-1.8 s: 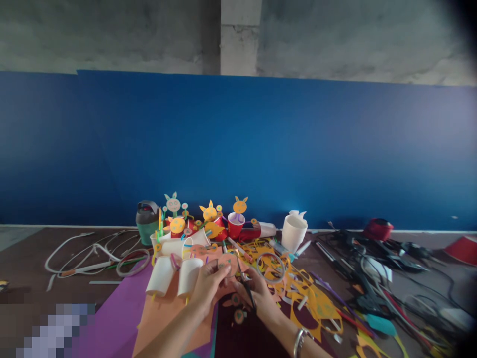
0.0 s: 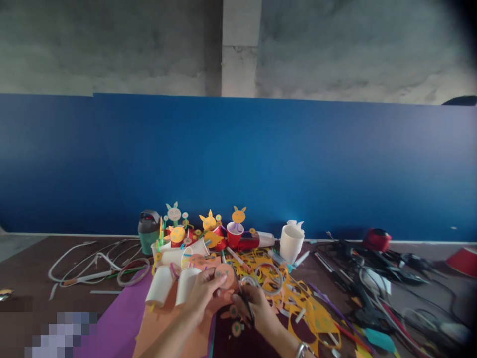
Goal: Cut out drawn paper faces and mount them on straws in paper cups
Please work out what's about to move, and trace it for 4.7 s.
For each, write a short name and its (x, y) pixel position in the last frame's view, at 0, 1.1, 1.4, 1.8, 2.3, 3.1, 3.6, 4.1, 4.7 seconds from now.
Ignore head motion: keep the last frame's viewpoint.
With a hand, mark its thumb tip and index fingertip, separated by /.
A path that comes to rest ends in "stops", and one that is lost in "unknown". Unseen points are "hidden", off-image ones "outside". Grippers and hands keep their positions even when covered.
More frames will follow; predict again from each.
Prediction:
black-handled scissors: (244, 297) (260, 280) (259, 275) (257, 275) stops
white paper cup with yellow straw: (187, 285) (187, 285) (187, 285) (187, 285) (192, 282) (219, 305) (209, 295) (202, 288) (204, 289)
right hand: (231, 296)/(235, 304) (264, 284)/(262, 275) (265, 281)/(259, 271) (240, 295)/(240, 303) (237, 312)/(236, 308) (233, 287)/(232, 290) (255, 265)/(251, 261) (268, 253)/(262, 253) (284, 236)/(279, 232)

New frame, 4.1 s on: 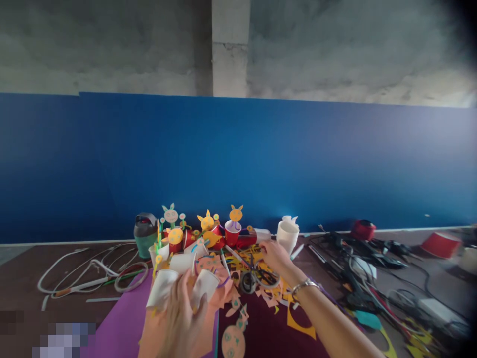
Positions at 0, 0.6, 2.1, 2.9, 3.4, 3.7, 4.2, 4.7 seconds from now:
small roll of tape: (247, 283) (247, 283) (247, 283) (258, 264) (251, 282) stops
left hand: (200, 294)/(192, 273) (205, 309)/(220, 297) (213, 314)/(228, 304) outside/(248, 331) (244, 326)/(252, 319) (248, 312)/(252, 319) (246, 298)/(252, 294) (249, 275)/(251, 259)
right hand: (266, 249)/(260, 249) (281, 231)/(276, 228) (250, 284)/(243, 274) (265, 251)/(253, 254) (246, 282)/(249, 287) (274, 265)/(266, 268) (271, 264)/(270, 267) (264, 257)/(265, 263)

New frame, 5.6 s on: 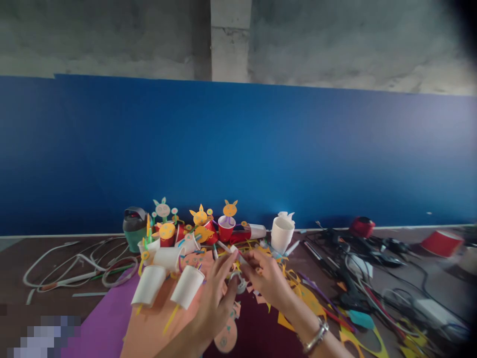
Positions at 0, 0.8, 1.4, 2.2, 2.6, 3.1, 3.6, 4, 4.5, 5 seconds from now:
round peach paper face: (226, 336) (226, 336) (226, 336) (226, 336) (226, 336) (230, 335) (227, 302) (225, 281) (225, 284) (225, 286)
small white strip of tape: (235, 251) (231, 255) (230, 259) (232, 266) (255, 258) (254, 261) (239, 259) hidden hidden hidden
left hand: (236, 275)/(238, 252) (231, 267)/(231, 270) (229, 272)/(232, 278) (224, 279)/(231, 281) (226, 260)/(225, 265) (236, 340)/(238, 317) unknown
right hand: (242, 264)/(241, 266) (242, 271)/(235, 269) (241, 274)/(235, 276) (242, 262)/(244, 272) (250, 258)/(248, 258) (246, 260)/(246, 265) (240, 263)/(241, 270) (229, 278)/(230, 284) (234, 282)/(232, 288) (227, 283)/(230, 289)

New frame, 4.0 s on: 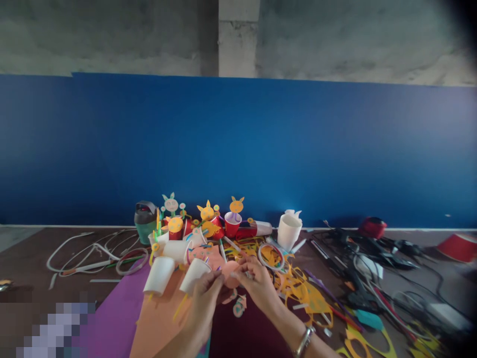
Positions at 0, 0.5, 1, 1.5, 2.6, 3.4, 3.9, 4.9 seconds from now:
left hand: (229, 275)/(230, 279) (233, 277)/(231, 281) (232, 277)/(230, 285) (232, 277)/(230, 286) (232, 277)/(228, 297) stops

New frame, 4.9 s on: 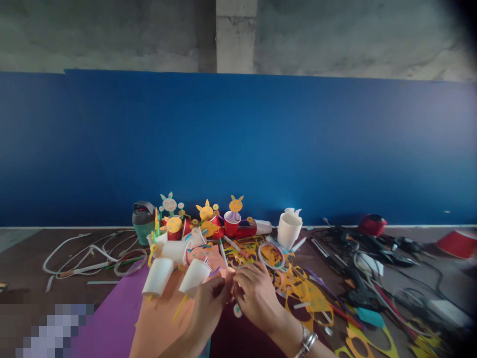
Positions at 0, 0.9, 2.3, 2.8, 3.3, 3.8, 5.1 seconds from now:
round peach paper face: (230, 275) (230, 279) (230, 283) (231, 286) (231, 287) (232, 287) (240, 259)
right hand: (236, 283)/(237, 290) (234, 277)/(237, 287) (234, 279)/(236, 290) (235, 281)/(237, 292) (236, 282)/(237, 291) (237, 281)/(236, 290) (247, 256)/(247, 261)

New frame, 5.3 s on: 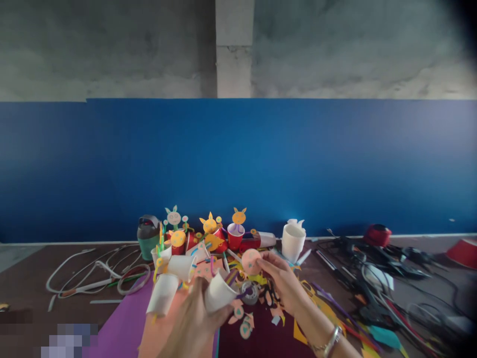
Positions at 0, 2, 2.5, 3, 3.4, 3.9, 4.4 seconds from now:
round peach paper face: (251, 262) (241, 272) stops
white paper cup with yellow straw: hidden (237, 297) (238, 297) (240, 298) (244, 303) stops
right hand: (258, 258)/(256, 262) (238, 269)/(238, 274) (240, 266)/(242, 274) (239, 275)/(242, 278) (240, 270)/(246, 280) (243, 269)/(248, 278) (240, 276)/(240, 279)

